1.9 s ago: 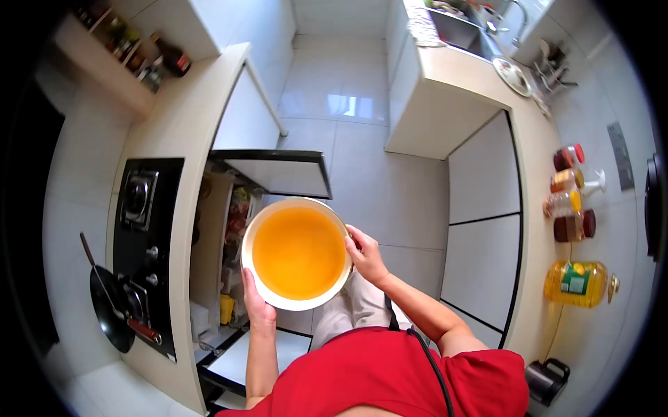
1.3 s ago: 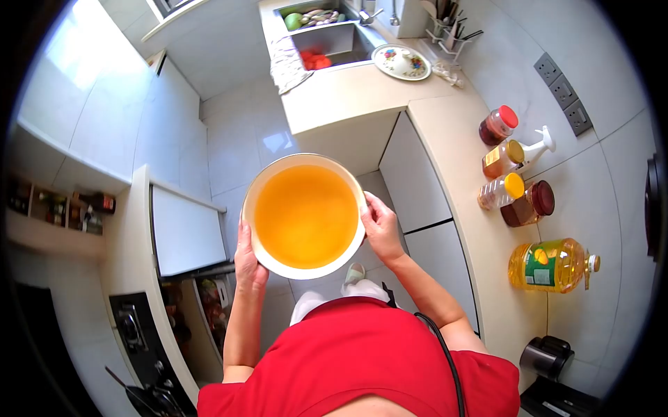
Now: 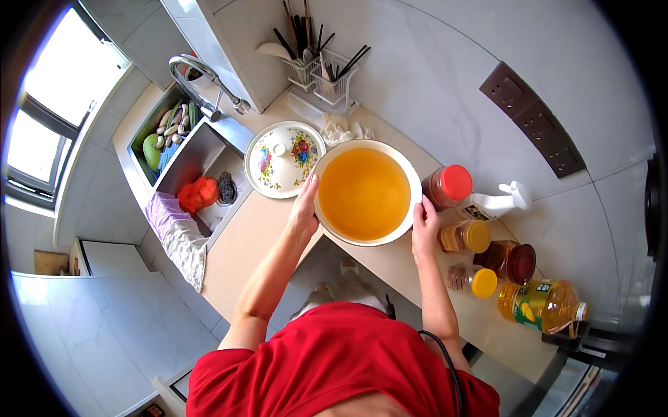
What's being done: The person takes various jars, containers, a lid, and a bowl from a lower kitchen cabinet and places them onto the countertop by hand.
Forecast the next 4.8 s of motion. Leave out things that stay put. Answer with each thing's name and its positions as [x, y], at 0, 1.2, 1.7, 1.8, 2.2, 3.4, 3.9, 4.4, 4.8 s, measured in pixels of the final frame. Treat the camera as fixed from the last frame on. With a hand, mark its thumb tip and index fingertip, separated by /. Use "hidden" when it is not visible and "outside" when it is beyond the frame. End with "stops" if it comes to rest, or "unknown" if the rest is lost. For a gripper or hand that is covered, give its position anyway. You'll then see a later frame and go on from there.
left hand: [315, 176]/[319, 169] [238, 295]/[240, 278] outside outside outside outside outside outside outside
right hand: [418, 204]/[419, 195] [334, 253]/[321, 251] outside/[238, 416] outside outside outside outside outside outside

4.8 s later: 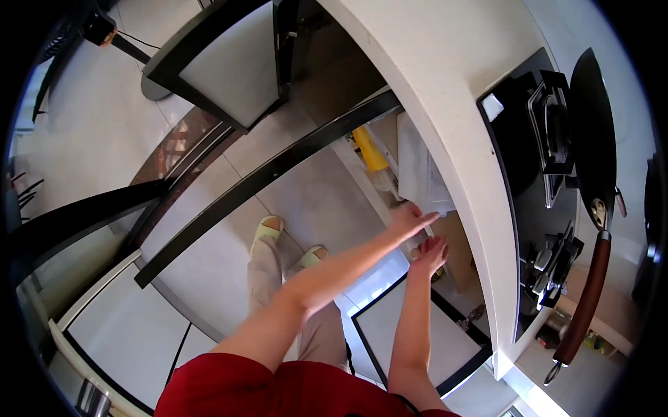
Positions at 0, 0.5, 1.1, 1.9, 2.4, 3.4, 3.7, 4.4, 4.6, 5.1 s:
clear plastic box of white powder: [422, 169] [422, 181] [413, 202] [425, 378] outside outside outside outside stops
left hand: [429, 211]/[417, 207] [458, 104]/[454, 85] [437, 127]/[432, 120] [447, 370]/[443, 346] outside outside outside outside outside outside
right hand: [449, 236]/[443, 235] [442, 209]/[433, 203] [453, 236]/[451, 230] [425, 412]/[418, 407] outside outside outside outside outside outside

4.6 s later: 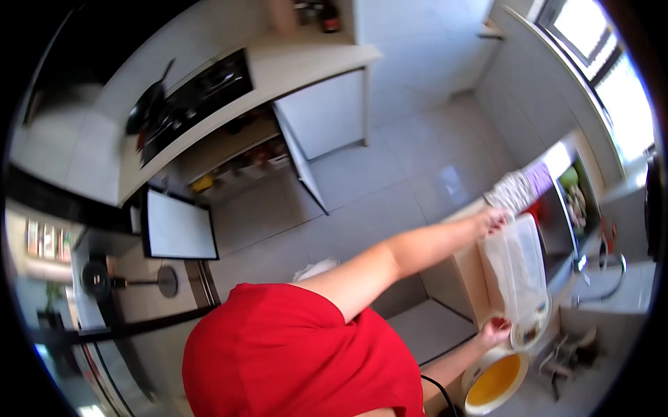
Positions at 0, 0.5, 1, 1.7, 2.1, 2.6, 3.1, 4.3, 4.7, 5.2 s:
red-lidded jar of dark dried contents: hidden hidden hidden hidden [232, 129] [229, 124] [227, 131] [224, 157] [217, 153] [319, 265]
left hand: [510, 210]/[504, 218] [319, 164]/[326, 166] [184, 184]/[189, 182] [207, 138]/[212, 137] [214, 128]/[216, 124] [218, 127]/[221, 124] [212, 136]/[219, 133] [209, 154]/[221, 155] [200, 144]/[216, 144] [304, 237]/[325, 247]
right hand: [513, 325]/[511, 322] [399, 238]/[394, 231] [244, 167]/[240, 165] [240, 130]/[238, 129] [241, 126]/[241, 122] [235, 132]/[238, 123] [238, 131]/[240, 123] [218, 168]/[233, 149] [206, 171]/[231, 152] [287, 275]/[332, 295]

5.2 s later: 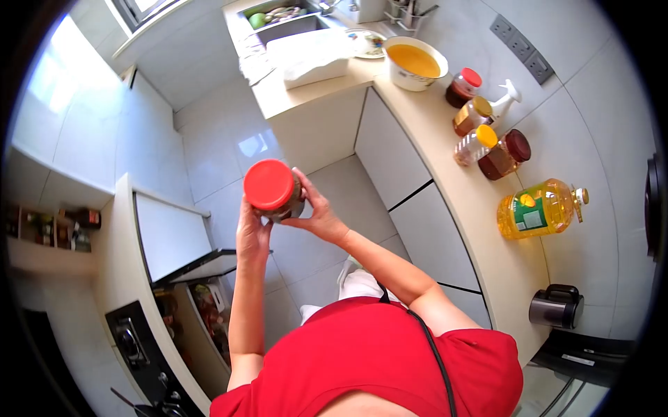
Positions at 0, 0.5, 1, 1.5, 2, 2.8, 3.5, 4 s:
red-lidded jar of dark dried contents: [273, 190] [423, 109] [441, 104] stops
left hand: [242, 198]/[257, 185] [407, 93]/[412, 97] [429, 86]/[431, 94] [431, 84]/[431, 92] [337, 148]/[348, 137] [243, 394]/[234, 383] [186, 355]/[182, 345] [172, 329]/[170, 323]
right hand: [286, 222]/[298, 169] [419, 121]/[443, 107] [432, 108]/[456, 104] [431, 105]/[455, 103] [400, 136]/[390, 131] [224, 321]/[220, 325] [172, 305]/[173, 308] [171, 298]/[169, 292]

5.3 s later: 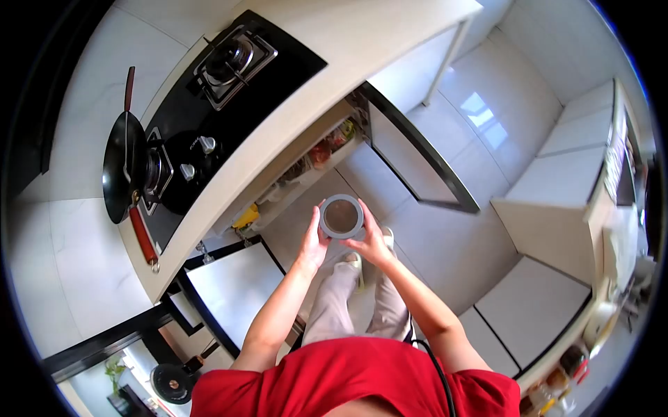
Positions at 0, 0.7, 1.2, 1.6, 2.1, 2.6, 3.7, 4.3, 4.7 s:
gray-lidded jar of brown powder: [341, 217] [494, 382] outside outside outside outside hidden hidden hidden
left hand: [314, 210]/[327, 203] [496, 374]/[500, 351] outside/[520, 416] [524, 415]/[520, 414] [525, 416]/[522, 413] [519, 408]/[518, 403] [263, 241]/[273, 235] [251, 145]/[256, 138] [261, 129]/[260, 122]
right hand: [344, 243]/[362, 201] [466, 396]/[509, 383] outside outside outside outside [367, 230]/[361, 222] [311, 117]/[308, 114] [302, 120]/[298, 108]

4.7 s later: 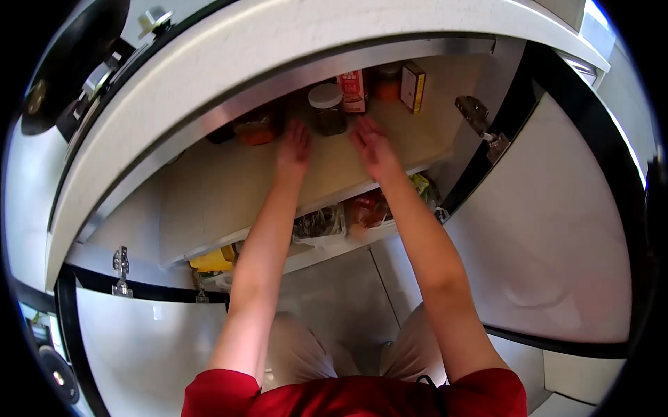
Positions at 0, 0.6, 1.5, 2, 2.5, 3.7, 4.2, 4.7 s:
small white-lidded glass jar: [328, 108] [322, 133] [313, 144] [299, 158] [292, 156] [300, 160] stops
left hand: [290, 128]/[293, 119] [322, 153]/[313, 133] [322, 166]/[302, 137] [311, 180]/[296, 151] [305, 177]/[287, 152] [316, 185]/[294, 154] [318, 185]/[292, 159] [317, 185]/[291, 160]
right hand: [365, 136]/[364, 116] [348, 145]/[343, 123] [320, 163]/[326, 132] [312, 175]/[314, 145] [315, 165]/[315, 146] [310, 180]/[314, 143] [396, 102]/[412, 89] [403, 95]/[423, 85]

